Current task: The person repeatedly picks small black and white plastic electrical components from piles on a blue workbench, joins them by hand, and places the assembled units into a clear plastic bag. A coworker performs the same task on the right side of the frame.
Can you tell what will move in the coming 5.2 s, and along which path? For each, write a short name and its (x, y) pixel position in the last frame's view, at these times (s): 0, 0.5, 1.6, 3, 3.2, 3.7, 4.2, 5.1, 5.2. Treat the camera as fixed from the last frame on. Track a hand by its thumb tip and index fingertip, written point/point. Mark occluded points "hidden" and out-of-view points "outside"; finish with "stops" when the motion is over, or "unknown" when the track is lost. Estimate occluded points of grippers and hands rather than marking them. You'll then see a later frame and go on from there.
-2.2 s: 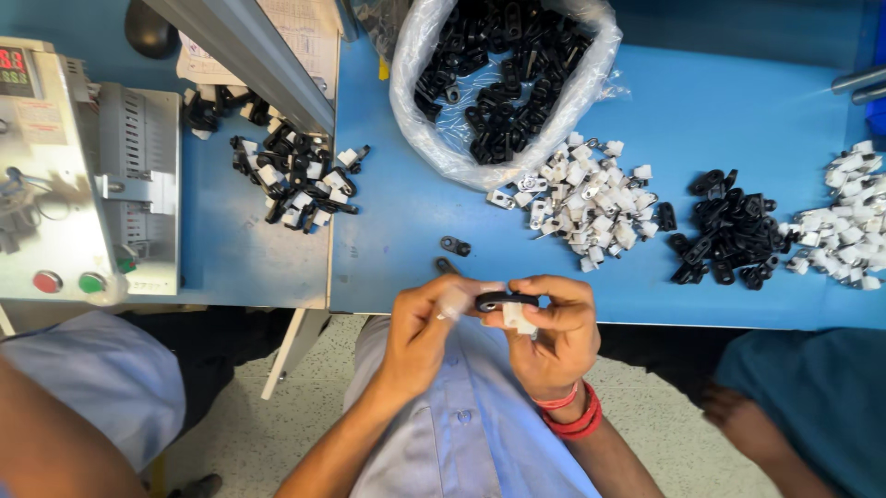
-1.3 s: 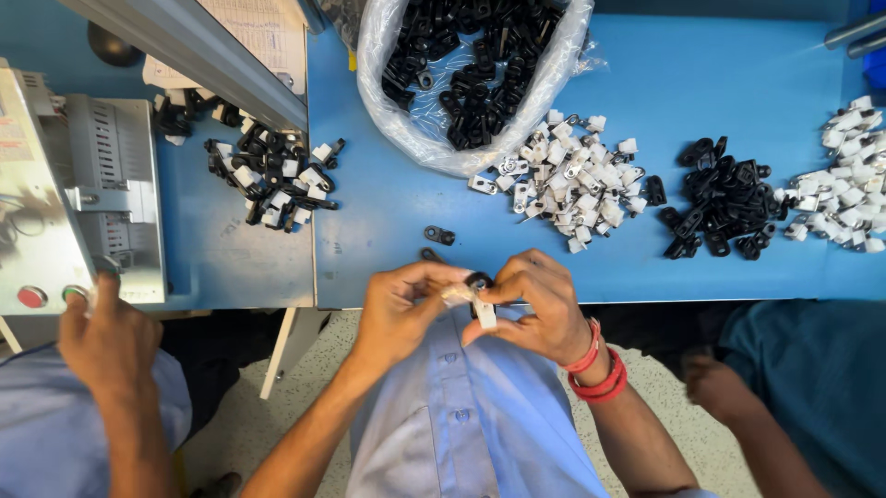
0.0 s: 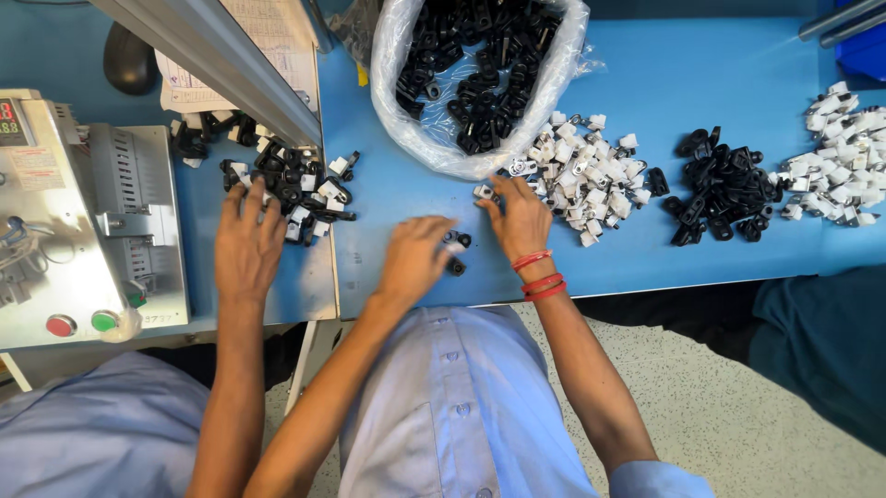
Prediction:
black plastic housing: (458, 239) (472, 248) (485, 287) (472, 303) (470, 296) (470, 284) (449, 276) hidden hidden
black plastic housing: (454, 266) (454, 266) (454, 266) (454, 266) (454, 266) (454, 266) (478, 266) (504, 266) (517, 256)
white component with metal tab: (485, 194) (490, 237) (501, 292) (477, 328) (476, 327) (479, 312) (468, 288) hidden hidden
left hand: (448, 249)/(452, 221) (464, 258)/(465, 234) (467, 292)/(478, 273) (447, 296)/(455, 295) (455, 294)/(466, 288) (464, 304)/(468, 277) (448, 290)/(450, 264) (393, 226)/(382, 203) (462, 243)/(462, 222)
right hand: (478, 200)/(492, 176) (489, 256)/(490, 244) (494, 304)/(511, 277) (462, 354)/(481, 313) (463, 348)/(485, 310) (462, 333)/(484, 294) (460, 303)/(467, 273) (488, 281)/(479, 256) (501, 271)/(505, 244)

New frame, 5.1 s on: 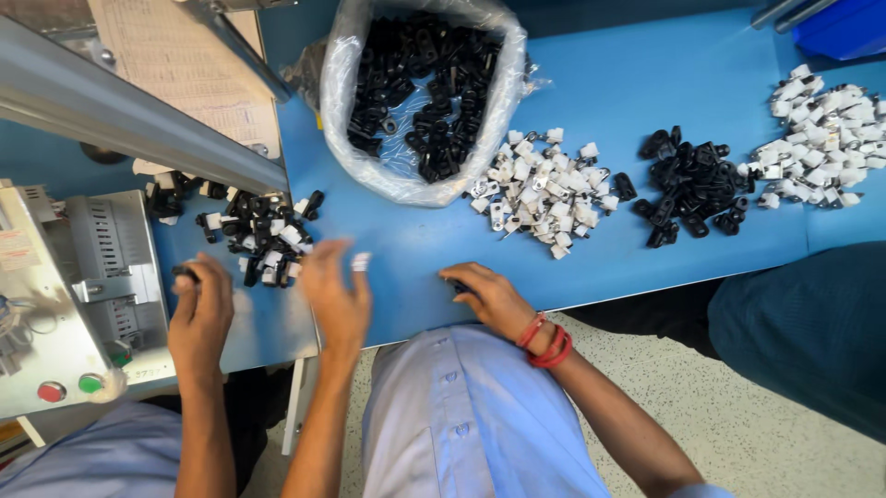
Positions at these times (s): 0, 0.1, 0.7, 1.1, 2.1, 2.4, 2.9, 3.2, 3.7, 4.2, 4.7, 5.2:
black plastic housing: (458, 285) (466, 274) (402, 273) (409, 281) (468, 335) (469, 316) (464, 321) (471, 316) (509, 299) (601, 239) (592, 259) (557, 255)
white component with metal tab: hidden hidden (472, 248) (438, 280) (472, 327) (470, 315) (470, 330) (475, 323) (517, 313) (599, 247) (588, 268) (552, 304)
left hand: (360, 260)/(345, 241) (430, 266)/(428, 246) (410, 284)/(395, 258) (417, 288)/(413, 260) (447, 316)/(449, 316) (453, 332)/(444, 318) (440, 340)/(445, 310) (445, 329)/(452, 319) (478, 306)/(480, 302) (537, 270)/(541, 278) (554, 262)/(555, 265) (550, 260)/(558, 270)
right hand: (461, 299)/(446, 277) (470, 288)/(469, 262) (477, 245)/(480, 241) (428, 288)/(443, 276) (487, 333)/(472, 314) (484, 319)/(473, 299) (468, 348)/(474, 318) (470, 339)/(487, 317) (518, 309)/(527, 301) (584, 252)/(604, 242) (594, 277)/(603, 258) (604, 278)/(608, 269)

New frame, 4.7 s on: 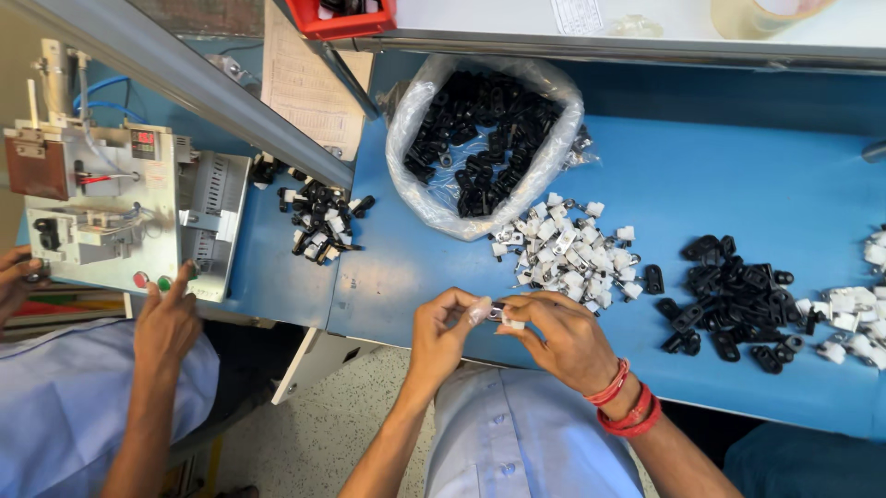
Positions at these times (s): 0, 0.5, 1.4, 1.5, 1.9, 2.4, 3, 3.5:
black plastic housing: (497, 308) (489, 300) (478, 288) (488, 295) (493, 309) (516, 314) (514, 333) (531, 318)
white component with metal tab: (511, 321) (477, 345) (480, 280) (489, 285) (505, 319) (526, 335) (523, 356) (535, 346)
left hand: (485, 305)/(488, 309) (488, 303)/(498, 317) (471, 296)/(468, 280) (479, 304)/(475, 292) (488, 329)/(477, 288) (498, 323)/(512, 317) (488, 321)/(504, 322) (516, 344)/(522, 308)
right hand: (508, 330)/(517, 314) (512, 333)/(516, 326) (506, 320)/(511, 293) (505, 313)/(512, 280) (509, 330)/(516, 310) (522, 331)/(536, 326) (505, 371)/(521, 340) (518, 366)/(543, 329)

